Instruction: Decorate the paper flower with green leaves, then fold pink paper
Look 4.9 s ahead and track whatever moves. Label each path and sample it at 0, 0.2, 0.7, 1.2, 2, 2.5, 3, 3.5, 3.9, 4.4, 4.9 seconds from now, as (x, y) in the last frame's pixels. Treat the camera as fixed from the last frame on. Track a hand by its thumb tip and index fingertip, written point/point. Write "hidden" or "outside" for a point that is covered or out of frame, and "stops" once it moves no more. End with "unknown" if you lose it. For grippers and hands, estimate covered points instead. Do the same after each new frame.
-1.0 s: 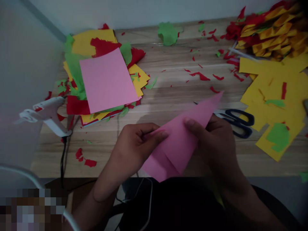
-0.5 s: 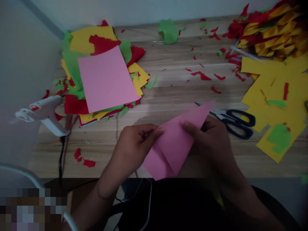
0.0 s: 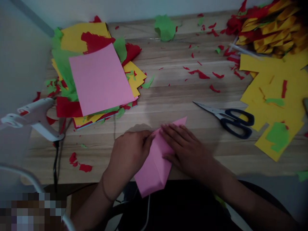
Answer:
folded pink paper: (157, 159) (158, 158) (158, 159) (156, 136) (186, 136) (192, 139) (174, 156) (168, 167) (167, 159) (160, 154) (176, 148)
left hand: (154, 134)/(150, 143) (153, 135)/(149, 145) (153, 136)/(148, 143) (147, 119)/(141, 126) (163, 124)/(162, 136) (172, 138)/(170, 142) (169, 142)/(160, 154) (163, 149)/(158, 159) (161, 141)/(157, 149) (170, 111)/(154, 122) (171, 138)/(170, 130)
right hand: (165, 153)/(161, 132) (173, 147)/(174, 120) (172, 172)/(170, 145) (184, 161)/(174, 143) (187, 138)/(185, 132) (190, 137)/(193, 146) (189, 117)/(192, 125) (206, 106)/(207, 111) (178, 131)/(186, 146) (174, 143)/(176, 153) (192, 151)/(188, 153)

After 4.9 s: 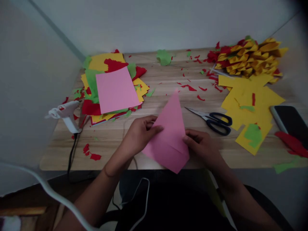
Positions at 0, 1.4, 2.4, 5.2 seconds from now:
folded pink paper: (169, 137) (158, 145) (161, 144) (158, 140)
left hand: (165, 128)/(165, 125) (153, 123)/(156, 124) (163, 126)/(169, 114) unknown
right hand: (180, 136)/(179, 142) (163, 134)/(161, 120) (167, 122)/(165, 111) unknown

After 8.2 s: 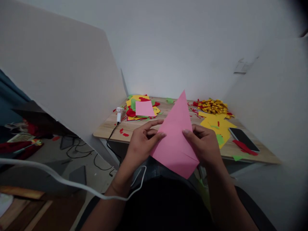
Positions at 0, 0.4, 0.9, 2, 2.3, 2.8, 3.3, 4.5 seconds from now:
folded pink paper: (177, 141) (177, 142) (177, 141) (186, 148) (180, 146) (164, 140) (167, 139) (173, 122)
left hand: (167, 133)/(164, 122) (167, 133)/(165, 124) (167, 134)/(167, 126) (179, 137)/(176, 145) (175, 133)/(172, 138) (161, 132)/(161, 131) (161, 132)/(162, 131) (161, 127)/(161, 125)
right hand: (182, 130)/(187, 140) (183, 132)/(187, 141) (184, 132)/(186, 141) (185, 138)/(185, 142) (180, 133)/(180, 138) (167, 138)/(167, 131) (165, 127)/(166, 122) (184, 126)/(183, 131)

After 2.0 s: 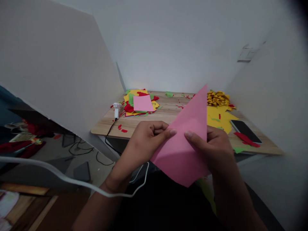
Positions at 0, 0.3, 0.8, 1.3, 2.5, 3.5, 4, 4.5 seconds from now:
folded pink paper: (185, 144) (179, 141) (164, 135) (166, 134) (172, 116) (166, 118) (162, 124) (159, 127)
left hand: (178, 132)/(174, 141) (174, 128)/(171, 133) (160, 127)/(160, 126) (160, 127)/(161, 126) (159, 122)/(159, 120) (163, 113)/(160, 113) (157, 122)/(161, 118) (162, 129)/(164, 127)
right hand: (184, 133)/(184, 137) (179, 128)/(179, 133) (167, 132)/(166, 126) (164, 122)/(165, 117) (183, 120)/(183, 125) (175, 112)/(176, 114) (175, 129)/(168, 125) (172, 134)/(164, 129)

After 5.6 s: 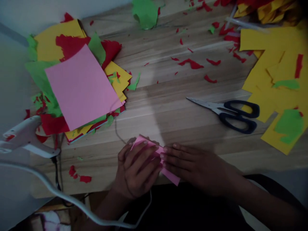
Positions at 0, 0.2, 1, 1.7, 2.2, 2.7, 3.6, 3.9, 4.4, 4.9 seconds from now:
folded pink paper: (149, 160) (150, 155) (144, 151) (141, 152) stops
left hand: (159, 165)/(159, 162) (153, 164)/(158, 161) (146, 158)/(157, 150) (147, 157)/(158, 151) (146, 155)/(156, 152) (146, 156)/(154, 157) (146, 156)/(155, 152) (145, 156)/(155, 151) (142, 156)/(144, 144) (151, 156)/(156, 149)
right hand: (178, 175)/(162, 166) (181, 162)/(164, 154) (179, 159)/(161, 154) (175, 163)/(157, 154) (177, 161)/(157, 153) (176, 162)/(157, 153) (177, 163)/(157, 158) (177, 162)/(156, 156) (176, 162)/(158, 157) (174, 163)/(156, 156)

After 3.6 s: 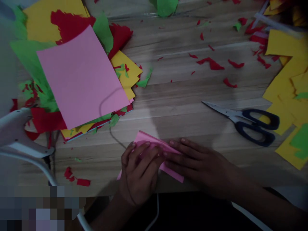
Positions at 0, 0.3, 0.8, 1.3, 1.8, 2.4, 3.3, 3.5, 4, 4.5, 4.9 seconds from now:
left hand: (154, 161)/(164, 157) (153, 161)/(164, 157) (149, 161)/(152, 147) (159, 161)/(165, 154) (157, 163)/(167, 156) (159, 171)/(160, 171) (159, 175)/(162, 175) (158, 173)/(166, 165) (158, 163)/(165, 150) (159, 159)/(166, 146) (158, 160)/(168, 144)
right hand: (186, 170)/(165, 163) (186, 169)/(165, 162) (185, 169)/(166, 162) (183, 169)/(164, 162) (189, 172)/(174, 160) (185, 151)/(180, 149) (188, 164)/(173, 152) (187, 163)/(172, 150) (185, 165)/(169, 155) (193, 168)/(178, 158) (195, 168)/(186, 157)

